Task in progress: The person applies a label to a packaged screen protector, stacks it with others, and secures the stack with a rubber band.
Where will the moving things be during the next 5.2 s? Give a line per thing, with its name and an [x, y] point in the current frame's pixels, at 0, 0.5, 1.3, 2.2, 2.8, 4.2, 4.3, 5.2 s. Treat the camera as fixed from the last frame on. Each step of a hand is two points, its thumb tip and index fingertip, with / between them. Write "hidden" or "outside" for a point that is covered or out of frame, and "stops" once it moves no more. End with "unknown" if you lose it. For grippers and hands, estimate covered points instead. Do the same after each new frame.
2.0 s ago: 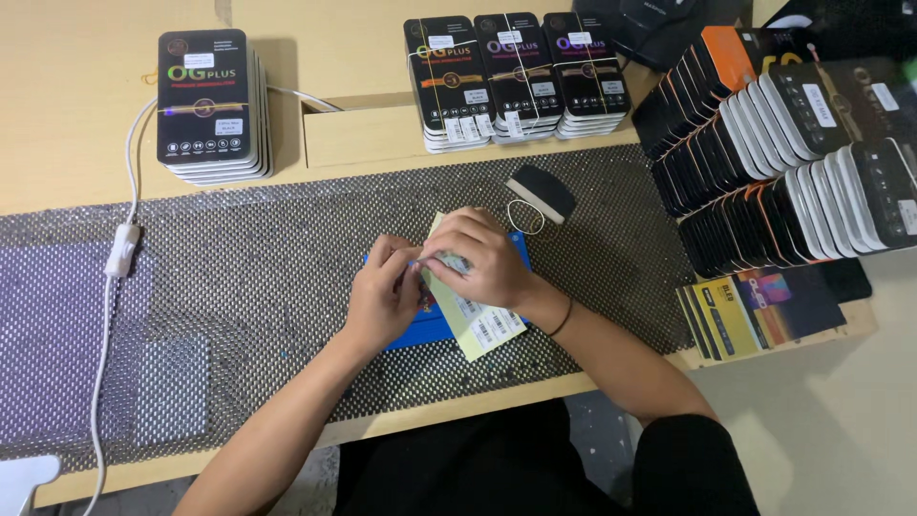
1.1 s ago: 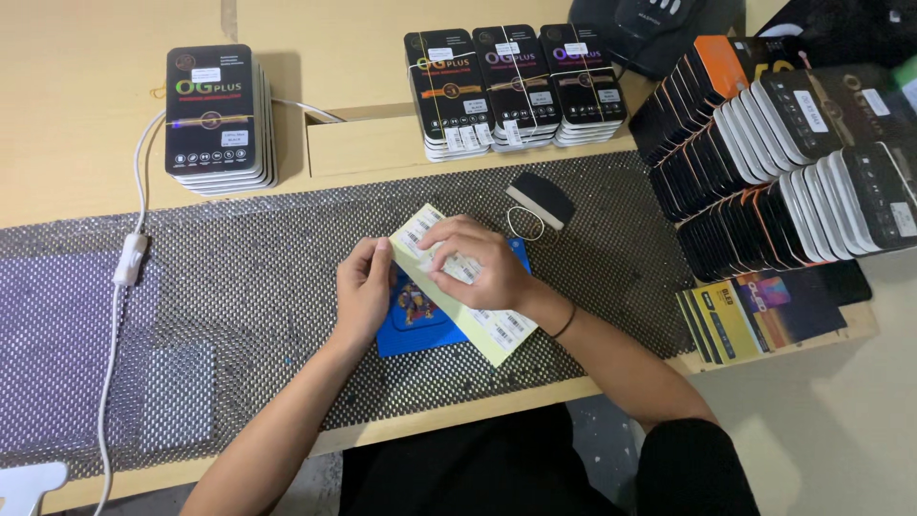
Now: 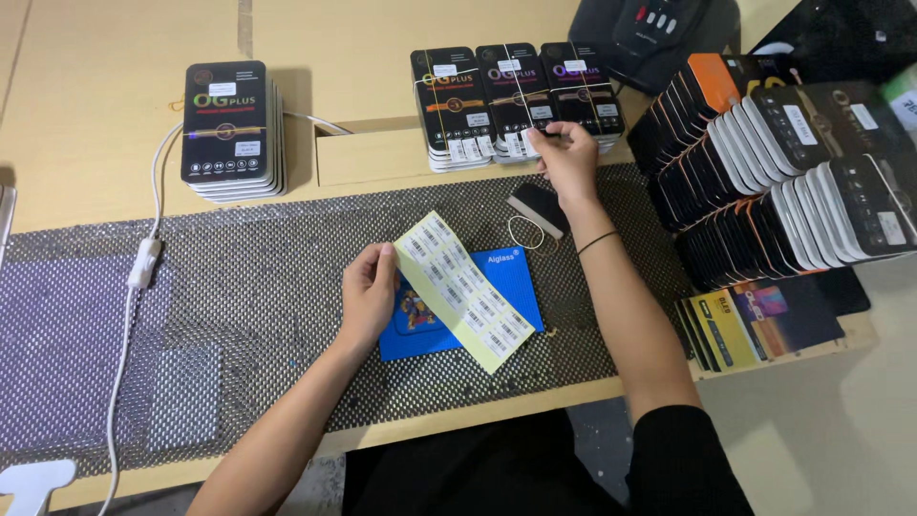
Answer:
yellow barcode label sheet: [463, 291] [464, 291] [461, 293] [454, 229] [439, 213] [431, 223] stops
black squeegee with felt edge: [539, 209] [539, 209] [539, 209] [539, 209] [539, 209] [519, 196] [492, 213] [462, 226]
left hand: [391, 245]/[410, 255] [391, 246]/[411, 255] [392, 248]/[413, 257] [418, 274]/[404, 239] [415, 259]/[405, 236] [414, 265]/[414, 246] [413, 263]/[415, 244] [413, 260]/[407, 240]
right hand: [528, 130]/[545, 129] [521, 132]/[543, 130] [543, 133]/[553, 137] [500, 208]/[506, 205] [491, 225]/[514, 205] [537, 177]/[538, 169] [503, 192]/[500, 189] [538, 232]/[537, 224]

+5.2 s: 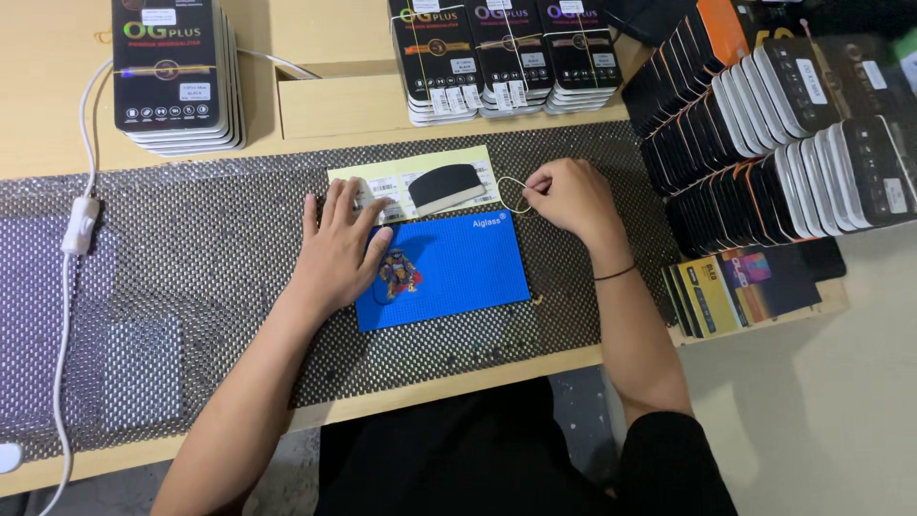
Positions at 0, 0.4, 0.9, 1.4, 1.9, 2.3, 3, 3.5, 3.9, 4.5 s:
pale rubber band: [514, 195] [521, 193] [518, 196] [502, 176] [429, 242] [354, 203] [406, 268] [401, 274] stops
left hand: [393, 226]/[385, 203] [392, 229]/[385, 203] [393, 229]/[386, 203] [410, 237]/[396, 193] [426, 252]/[421, 251] [370, 204]/[363, 206] [408, 293]/[406, 284] [362, 230]/[356, 200] [353, 230]/[342, 189] [364, 219]/[352, 187]
right hand: [527, 196]/[526, 188] [537, 189]/[539, 183] [536, 199]/[538, 194] [516, 185]/[515, 183] [448, 230]/[446, 225] [451, 226]/[446, 213] [456, 221]/[453, 214] [477, 200]/[482, 186] stops

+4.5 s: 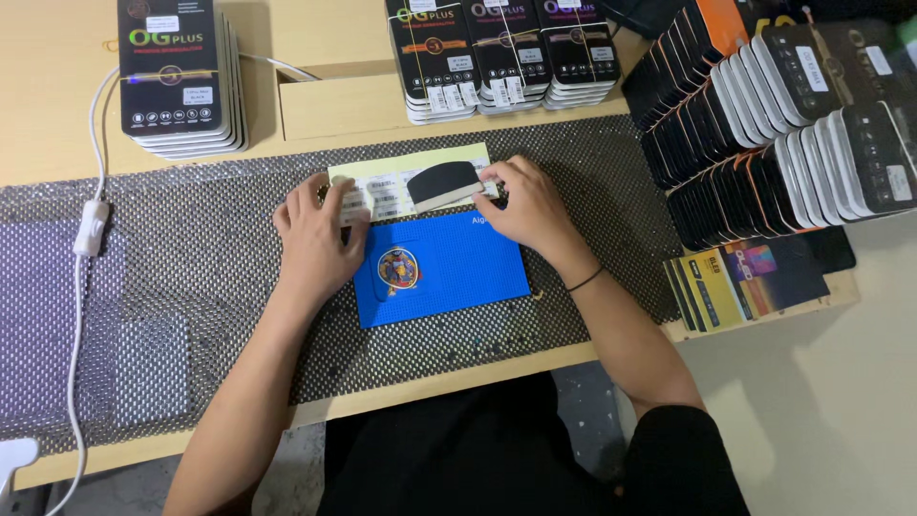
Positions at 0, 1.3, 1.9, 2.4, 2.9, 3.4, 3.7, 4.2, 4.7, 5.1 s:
stack of OG Plus screen protector packs: [577, 36] [577, 36] [593, 36] [583, 59] [615, 30] [401, 156] [377, 188] [400, 206] stops
white rubber band: hidden hidden hidden hidden hidden [406, 161] [381, 192] [406, 219] stops
thin yellow rubber band: hidden hidden hidden hidden hidden [409, 150] [376, 178] [412, 202] stops
left hand: [363, 216]/[350, 185] [379, 226]/[363, 204] [378, 224]/[363, 205] [378, 223]/[364, 208] [377, 222]/[362, 205] [368, 227]/[359, 169] [376, 222]/[332, 181] [400, 246]/[337, 182] stops
right hand: [476, 201]/[484, 183] [546, 109]/[634, 57] [558, 102]/[650, 60] [618, 77]/[634, 96] [646, 61]/[637, 69] [454, 211]/[447, 156] [428, 260]/[436, 179] [434, 248]/[444, 185] stops

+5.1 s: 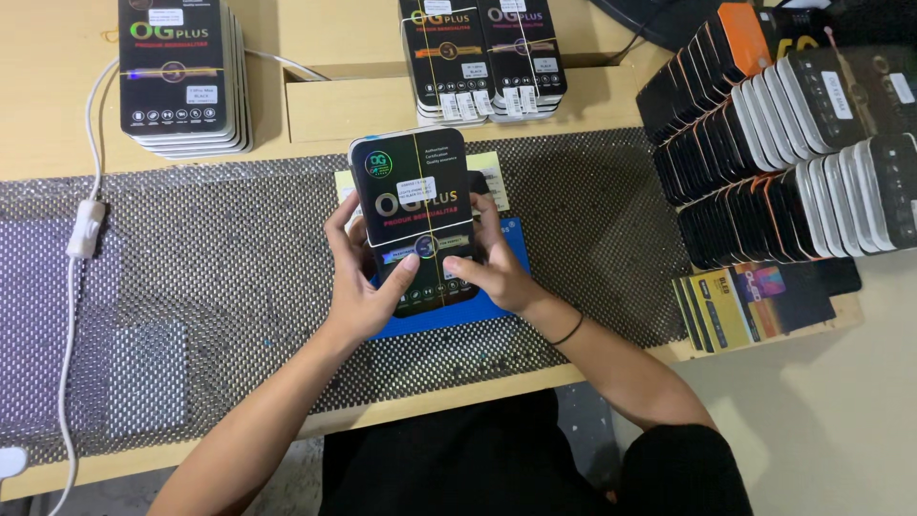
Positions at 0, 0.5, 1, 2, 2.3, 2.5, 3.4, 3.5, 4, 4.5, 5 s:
stack of OG Plus screen protector packs: [418, 222] [419, 220] [418, 216] [418, 213] [419, 211] [420, 211] [418, 267] [418, 246] [434, 233] [430, 225] [414, 226]
white rubber band: [421, 232] [421, 230] [421, 235] [421, 232] [421, 230] [421, 231] [425, 294] [425, 273] [431, 242] [424, 231] [389, 221]
thin yellow rubber band: [428, 216] [428, 217] [425, 216] [425, 216] [428, 216] [428, 218] [432, 279] [432, 259] [445, 228] [441, 219] [423, 219]
left hand: [414, 261]/[352, 192] [415, 259]/[355, 193] [413, 264]/[356, 202] [410, 255]/[370, 238] [411, 255]/[370, 240] [410, 256]/[370, 240] [403, 320]/[366, 286] [372, 298]/[362, 269] [378, 252]/[378, 241] [369, 244]/[372, 242] [328, 214]/[325, 258]
right hand: [447, 264]/[456, 197] [448, 262]/[456, 198] [447, 263]/[456, 200] [446, 248]/[453, 195] [446, 245]/[451, 193] [447, 246]/[454, 193] [450, 305]/[459, 229] [452, 291]/[463, 219] [465, 266]/[464, 205] [454, 262]/[455, 199] [453, 247]/[439, 198]

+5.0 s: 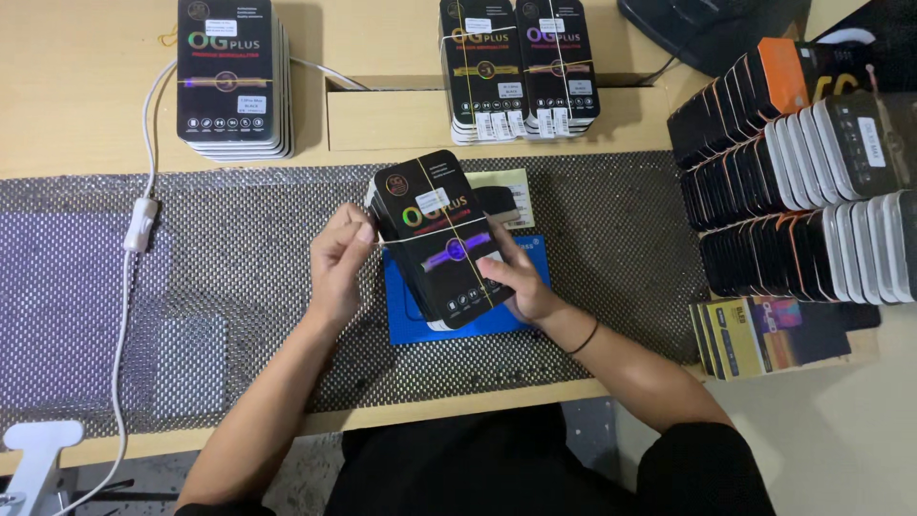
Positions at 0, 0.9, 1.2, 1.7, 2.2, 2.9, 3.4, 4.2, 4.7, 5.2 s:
stack of OG Plus screen protector packs: [446, 239] [442, 268] [438, 238] [424, 238] [443, 228] [472, 226] [474, 221] [442, 230] stops
white rubber band: [423, 234] [410, 200] [429, 167] [410, 176] [436, 158] [454, 157] hidden hidden hidden hidden
thin yellow rubber band: [454, 232] [451, 264] [440, 225] [425, 231] [421, 223] [427, 225] [432, 297] hidden hidden hidden
left hand: [367, 225]/[360, 265] [339, 206]/[361, 195] [455, 298]/[464, 280] [463, 292]/[465, 285] [469, 321]/[430, 320] [456, 325]/[428, 309] [395, 235]/[396, 215] [433, 260]/[386, 199] stops
right hand: [482, 261]/[470, 212] [488, 283]/[467, 210] [476, 263]/[477, 204] [467, 258]/[474, 203] [481, 245]/[481, 199] [501, 231]/[486, 220] [504, 233]/[489, 209] [469, 266]/[471, 204] [470, 259]/[471, 206] [467, 256]/[470, 207]

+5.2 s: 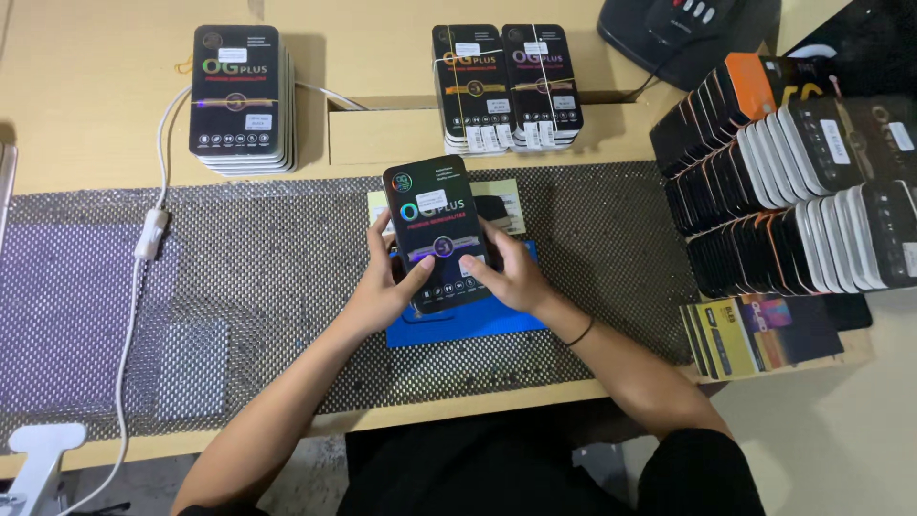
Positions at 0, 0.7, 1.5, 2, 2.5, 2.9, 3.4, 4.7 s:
right hand: [459, 255]/[462, 211] [460, 260]/[460, 222] [456, 259]/[458, 223] [453, 261]/[453, 226] [451, 266]/[449, 234] [456, 261]/[453, 225] [462, 267]/[462, 223] [463, 266]/[465, 241]

